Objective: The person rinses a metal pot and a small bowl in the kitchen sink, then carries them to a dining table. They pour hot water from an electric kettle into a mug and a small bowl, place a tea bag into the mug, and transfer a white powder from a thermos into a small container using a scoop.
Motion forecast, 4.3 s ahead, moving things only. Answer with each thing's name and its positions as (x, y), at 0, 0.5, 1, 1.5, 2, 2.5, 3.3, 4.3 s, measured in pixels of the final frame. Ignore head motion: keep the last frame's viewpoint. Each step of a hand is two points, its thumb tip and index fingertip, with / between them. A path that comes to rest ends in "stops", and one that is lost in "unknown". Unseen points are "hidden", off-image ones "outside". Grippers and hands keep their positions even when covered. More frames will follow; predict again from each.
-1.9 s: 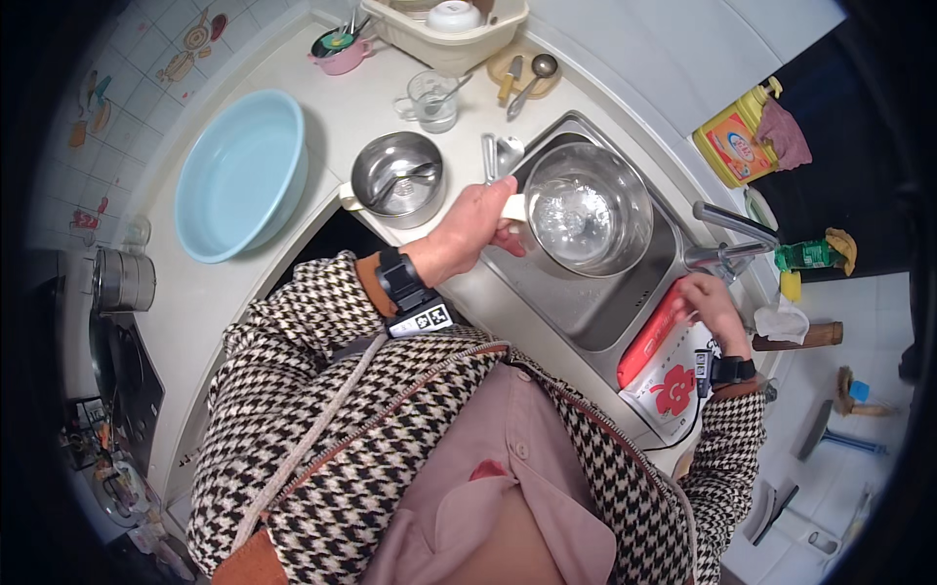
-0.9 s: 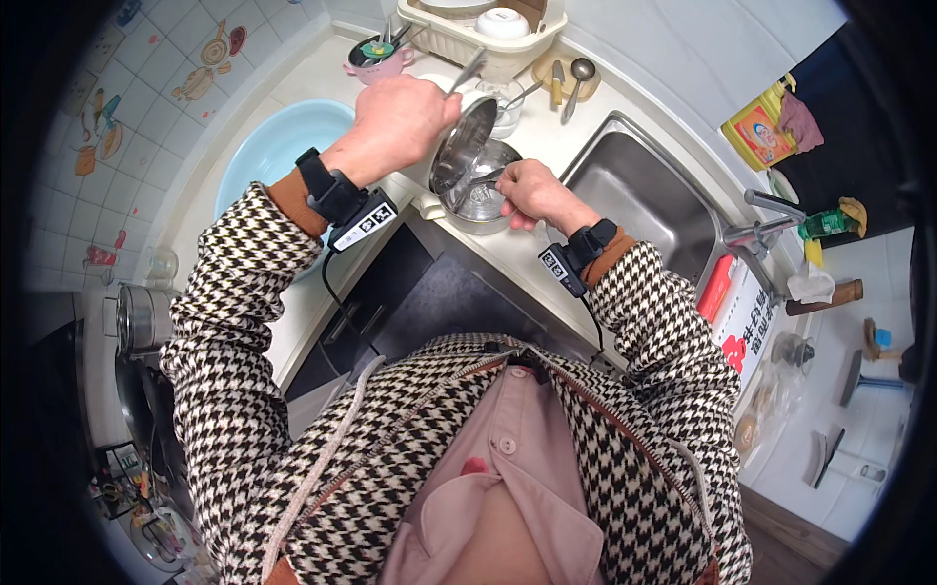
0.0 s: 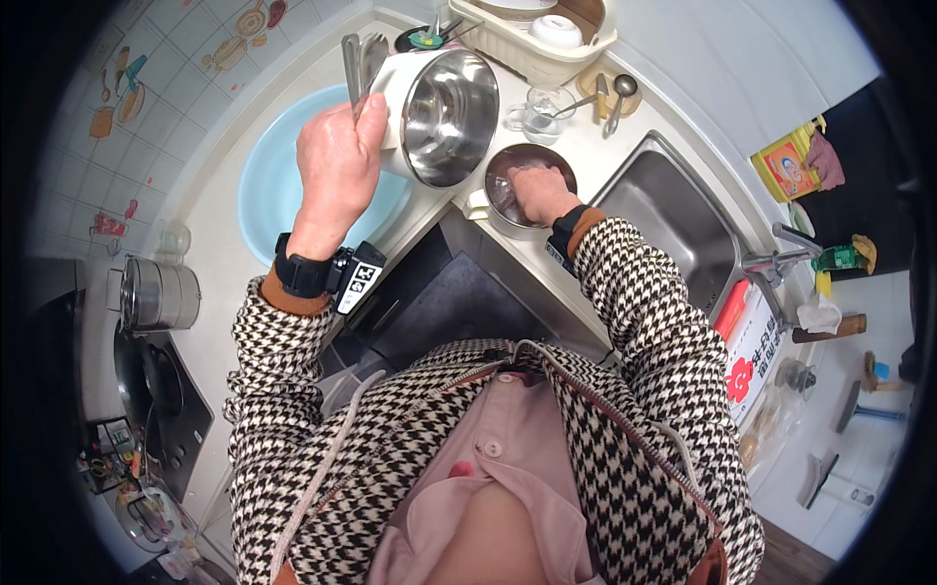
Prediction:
cream steel-lined pot with handle: (439, 117) (385, 158) (380, 166) (396, 180) (389, 165) (382, 160) (396, 155) (587, 178)
steel spoon and spork set: (363, 67) (299, 125) (283, 137) (302, 150) (282, 147) (272, 146) (276, 137) (503, 105)
steel spoon and fork set: (505, 187) (510, 194) (513, 188) (526, 172) (522, 151) (520, 164) (523, 201) (523, 201)
left hand: (381, 99)/(372, 125) (318, 150)/(323, 180) (302, 161)/(315, 188) (320, 172)/(345, 196) (302, 168)/(331, 190) (290, 164)/(326, 189) (297, 160)/(329, 181) (531, 140)/(510, 153)
right hand: (524, 194)/(519, 187) (524, 208)/(524, 194) (518, 212)/(520, 203) (517, 197)/(521, 194) (510, 179)/(509, 177) (520, 188)/(518, 163) (564, 200)/(555, 143) (752, 270)/(762, 215)

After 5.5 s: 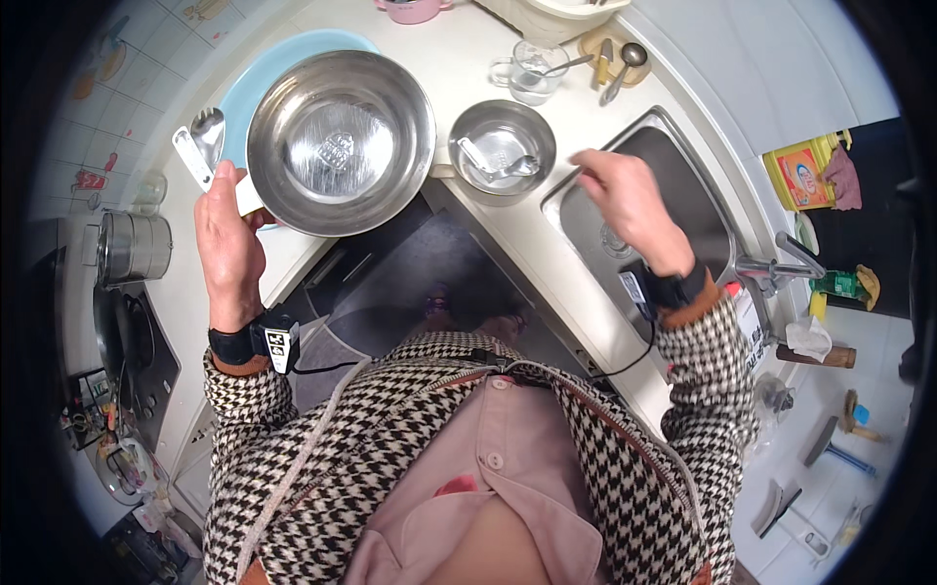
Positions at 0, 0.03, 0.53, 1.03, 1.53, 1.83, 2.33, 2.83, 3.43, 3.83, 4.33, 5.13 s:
cream steel-lined pot with handle: (340, 143) (333, 145) (270, 156) (262, 169) (287, 130) (272, 159) (274, 140) (267, 142) (426, 121) (640, 194) (683, 250) (732, 168)
cream steel-lined bowl with handle: (502, 151) (502, 151) (502, 151) (502, 151) (502, 151) (502, 151) (502, 151) (502, 151) (574, 171) (745, 277) (769, 284) (682, 246)
steel spoon and spork set: (201, 146) (196, 150) (164, 169) (156, 181) (186, 136) (166, 165) (165, 148) (160, 143) (282, 62) (601, 107) (677, 181) (741, 154)
steel spoon and fork set: (498, 162) (498, 162) (506, 154) (511, 157) (499, 144) (498, 148) (424, 146) (394, 157) (583, 190) (736, 296) (730, 282) (692, 248)
left hand: (225, 161)/(255, 161) (219, 167)/(247, 164) (178, 187)/(207, 185) (170, 198)/(206, 215) (196, 152)/(227, 175) (179, 179)/(213, 200) (178, 164)/(209, 169) (171, 157)/(202, 163) (305, 88)/(341, 123) (603, 126)/(588, 166) (675, 199)/(665, 221) (726, 165)/(694, 158)
right hand: (591, 189)/(589, 173) (563, 182)/(561, 169) (493, 172)/(507, 166) (506, 183)/(507, 176) (496, 173)/(499, 168) (493, 151)/(502, 163) (424, 166)/(425, 172) (401, 171)/(397, 175) (607, 211)/(593, 221) (761, 319)/(748, 332) (763, 309)/(763, 312) (715, 258)/(704, 267)

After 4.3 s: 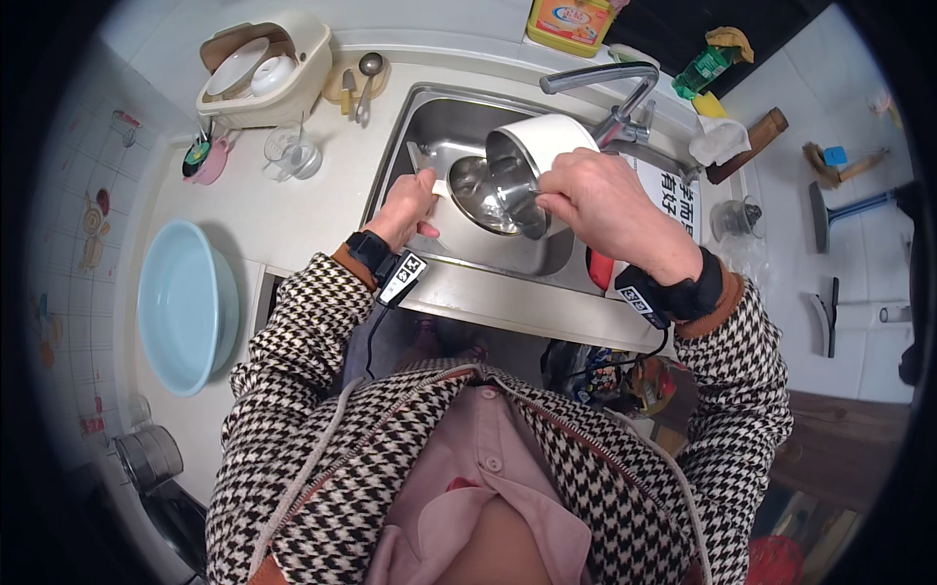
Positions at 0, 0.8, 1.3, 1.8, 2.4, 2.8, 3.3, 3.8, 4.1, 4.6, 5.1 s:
cream steel-lined pot with handle: (477, 205) (438, 106) (440, 100) (424, 139) (418, 169) (419, 151) (524, 344) (566, 569) outside outside outside
cream steel-lined bowl with handle: (539, 168) (471, 201) (473, 195) (537, 172) (560, 185) (536, 245) (585, 539) outside outside outside outside
steel spoon and spork set: (420, 158) (437, 86) (452, 130) (441, 183) (435, 221) (423, 118) (493, 272) (605, 541) outside outside (651, 577)
steel spoon and fork set: (524, 197) (498, 186) (509, 186) (522, 189) (551, 220) (573, 243) (591, 546) outside outside outside outside
left hand: (432, 172)/(437, 197) (423, 112)/(404, 132) (420, 150)/(409, 136) (403, 189)/(402, 171) (397, 207)/(396, 193) (410, 142)/(397, 146) (486, 295)/(486, 312) (591, 547)/(567, 548) outside outside (648, 583)/outside
right hand: (545, 199)/(555, 199) (512, 185)/(506, 202) (522, 190)/(514, 204) (533, 203)/(537, 207) (546, 252)/(545, 249) (582, 259)/(569, 269) (588, 564)/(575, 562) outside outside outside outside

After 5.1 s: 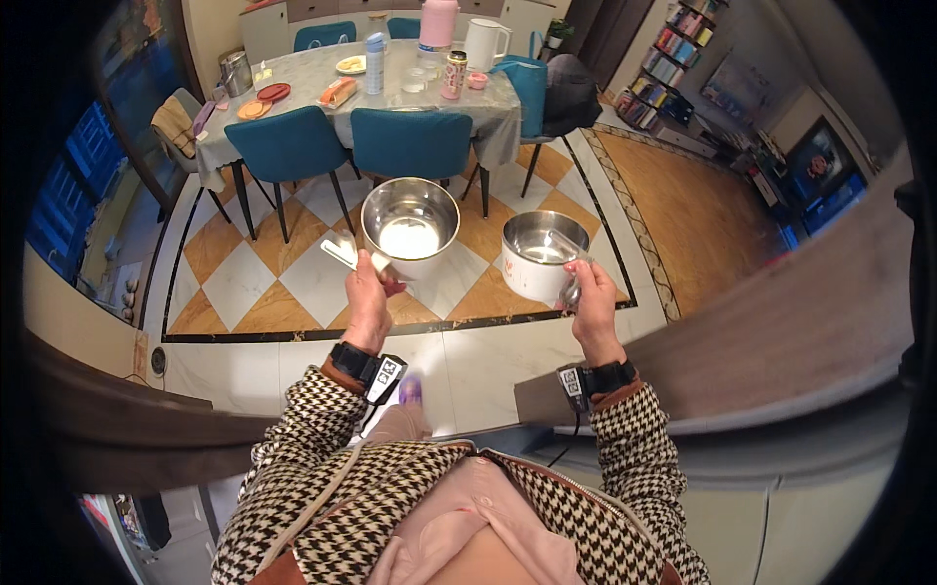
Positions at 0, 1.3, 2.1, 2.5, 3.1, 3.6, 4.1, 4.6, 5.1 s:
cream steel-lined pot with handle: (410, 227) (280, 289) outside outside (191, 583) outside hidden hidden outside
cream steel-lined bowl with handle: (545, 254) (455, 195) (135, 468) stops
steel spoon and spork set: (343, 252) (233, 335) outside outside outside outside hidden hidden hidden
steel spoon and fork set: (571, 252) (471, 194) (128, 468) (137, 467) stops
pink patterned thermos with yellow rim: (454, 76) (454, 76) (454, 76) (454, 76) (454, 76) (158, 554) outside hidden hidden
left hand: (359, 249)/(383, 268) (247, 330)/(275, 339) outside outside outside unknown
right hand: (580, 263)/(568, 270) (474, 206)/(466, 215) (116, 462)/(123, 461) (133, 463)/(132, 456) (156, 542)/(140, 538) (168, 561)/(150, 556) unknown

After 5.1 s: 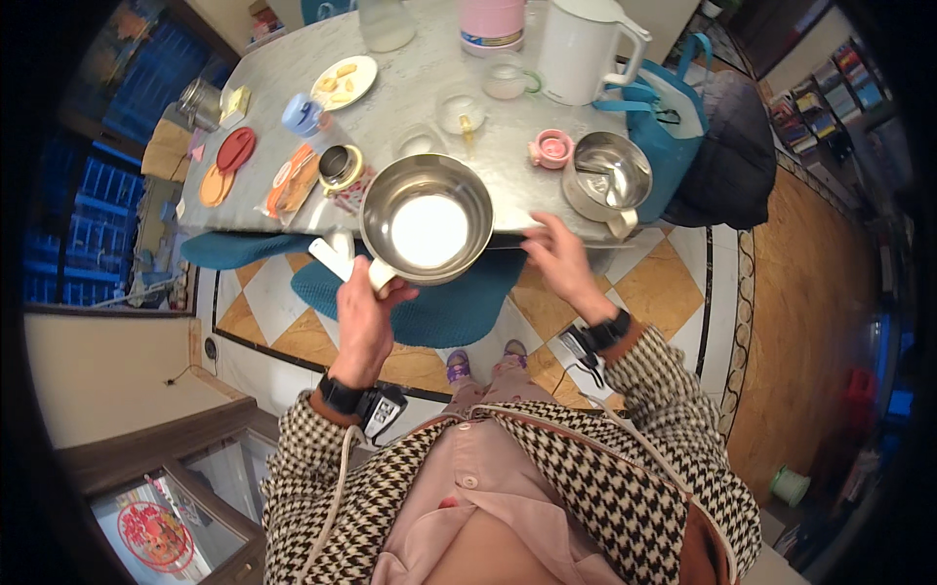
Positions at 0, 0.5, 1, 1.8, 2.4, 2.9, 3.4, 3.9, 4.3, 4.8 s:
cream steel-lined pot with handle: (426, 218) (507, 171) (518, 170) stops
steel spoon and spork set: (334, 254) (444, 188) (432, 171) hidden hidden hidden (501, 187) stops
left hand: (356, 257)/(392, 266) (468, 192)/(489, 198) (460, 190)/(471, 209) (555, 173)/(573, 187) (585, 208)/(594, 220) (587, 225)/(599, 236) (527, 232)/(547, 251) (408, 235)/(430, 247) (353, 269)/(371, 265) (404, 361)/(419, 350)
right hand: (531, 246)/(532, 219) (687, 362)/(690, 351) (691, 414)/(694, 406) unknown

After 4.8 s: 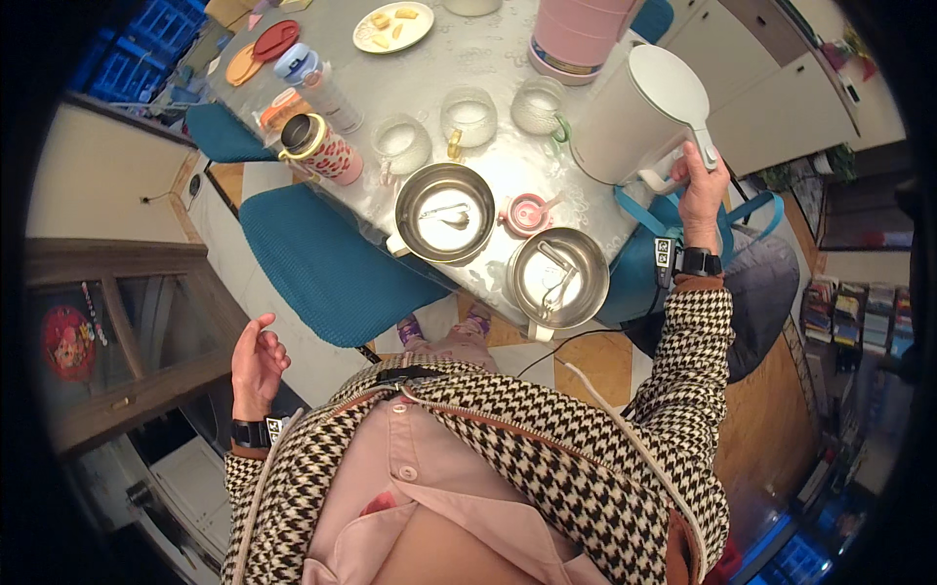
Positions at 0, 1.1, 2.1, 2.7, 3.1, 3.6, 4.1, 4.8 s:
white electric kettle: (640, 117) (690, 245) (565, 381) (572, 396) (572, 386) (561, 402) (572, 383) (556, 391)
left hand: (254, 317)/(271, 315) (275, 245)/(293, 249) (263, 223)/(276, 226) (260, 208)/(274, 211) (264, 202)/(278, 206) (263, 196)/(276, 201) (303, 77)/(306, 34) (305, 72)/(315, 49)
right hand: (687, 145)/(685, 148) (775, 319)/(762, 326) (574, 377)/(587, 394) (586, 389)/(599, 400) (586, 381)/(601, 389) (571, 406)/(582, 428) (585, 393)/(603, 407) (568, 402)/(579, 419)

